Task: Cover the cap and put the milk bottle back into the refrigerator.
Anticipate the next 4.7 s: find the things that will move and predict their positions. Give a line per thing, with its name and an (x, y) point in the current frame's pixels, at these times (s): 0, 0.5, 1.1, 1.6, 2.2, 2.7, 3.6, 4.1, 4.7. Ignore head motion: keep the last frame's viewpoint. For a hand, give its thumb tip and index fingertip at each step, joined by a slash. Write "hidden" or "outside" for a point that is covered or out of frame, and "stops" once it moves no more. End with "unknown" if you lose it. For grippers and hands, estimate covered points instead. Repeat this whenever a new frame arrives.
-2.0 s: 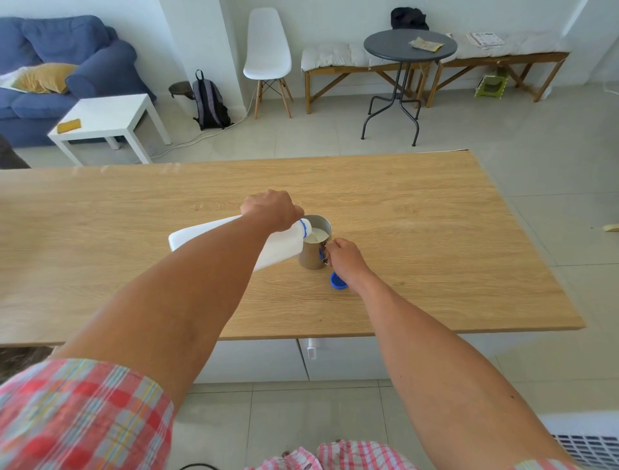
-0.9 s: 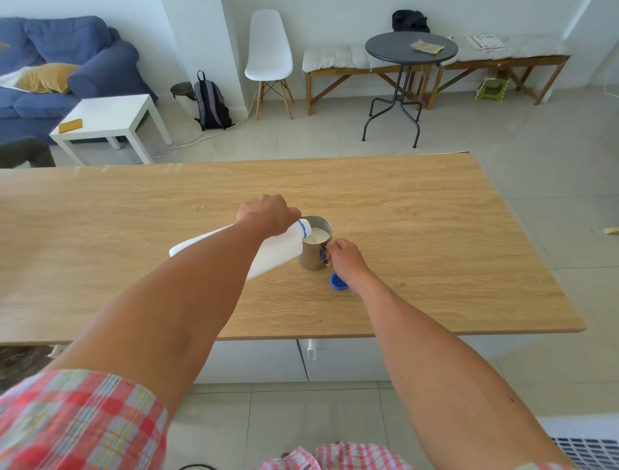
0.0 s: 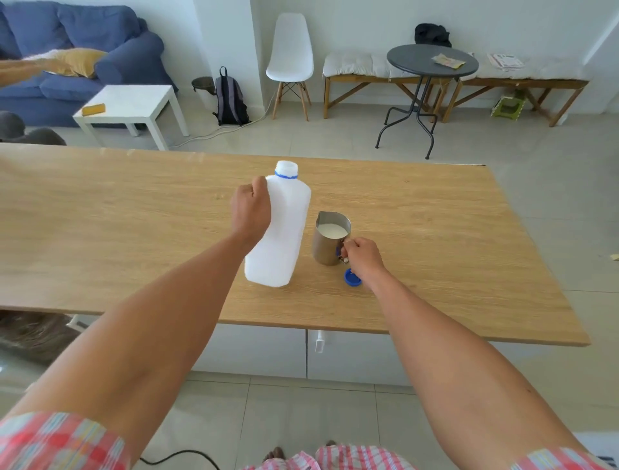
white plastic milk bottle: (279, 229) (280, 226) (276, 229) (275, 229) (276, 230) (277, 231) (274, 229) (260, 218) (260, 220)
blue bottle cap: (353, 277) (353, 276) (327, 266) (275, 166) (268, 184) (267, 188) (264, 179) (253, 163) (241, 162)
left hand: (259, 184)/(259, 203) (250, 201)/(254, 222) (249, 206)/(253, 224) (252, 214)/(252, 225) (252, 214)/(251, 226) (252, 213)/(252, 225) (246, 210)/(251, 224) (233, 196)/(231, 210) (221, 205)/(223, 221)
right hand: (351, 242)/(343, 254) (340, 287)/(357, 262) (317, 268)/(320, 252) (272, 179)/(275, 157) (281, 196)/(259, 182) (250, 166)/(286, 177) (254, 187)/(269, 189) (306, 202)/(299, 221) (292, 226)/(278, 243)

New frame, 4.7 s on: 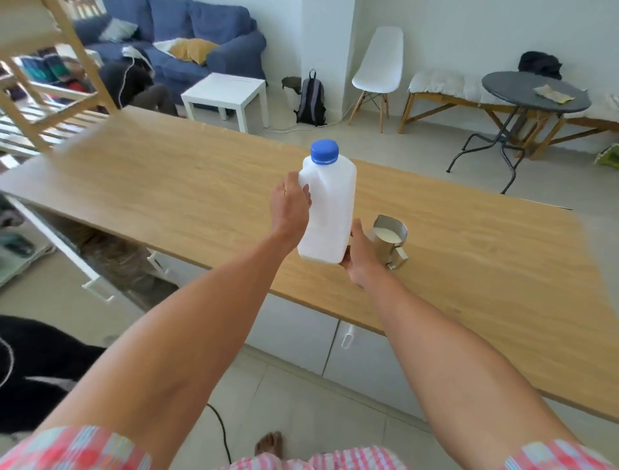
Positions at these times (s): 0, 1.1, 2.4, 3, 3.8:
white plastic milk bottle: (327, 206) outside hidden hidden hidden
blue bottle cap: (325, 150) outside hidden hidden hidden
left hand: (299, 183)/(298, 197) outside unknown
right hand: (352, 220)/(336, 232) outside unknown

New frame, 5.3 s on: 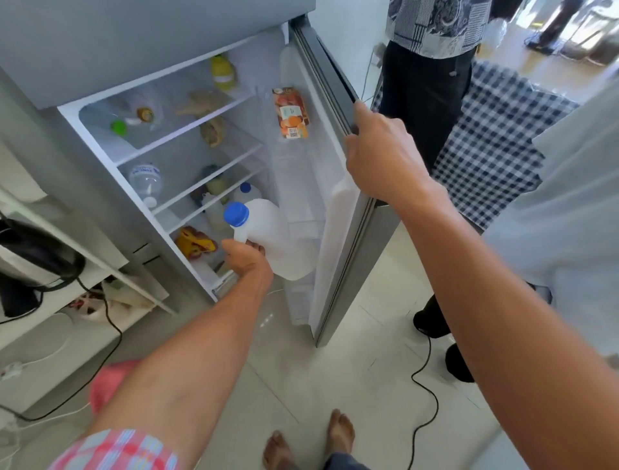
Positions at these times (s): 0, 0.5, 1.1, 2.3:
white plastic milk bottle: (273, 239) (305, 249) (305, 253) hidden
blue bottle cap: (236, 214) (285, 214) (311, 212) hidden
grey lower refrigerator door: (350, 208) (353, 205) (350, 209) (249, 208)
left hand: (231, 240)/(248, 237) (275, 236)/(285, 238) (274, 213)/(285, 212) (125, 176)/(135, 181)
right hand: (364, 140)/(359, 140) (378, 135)/(368, 144) (374, 139)/(366, 146) (185, 155)/(218, 129)

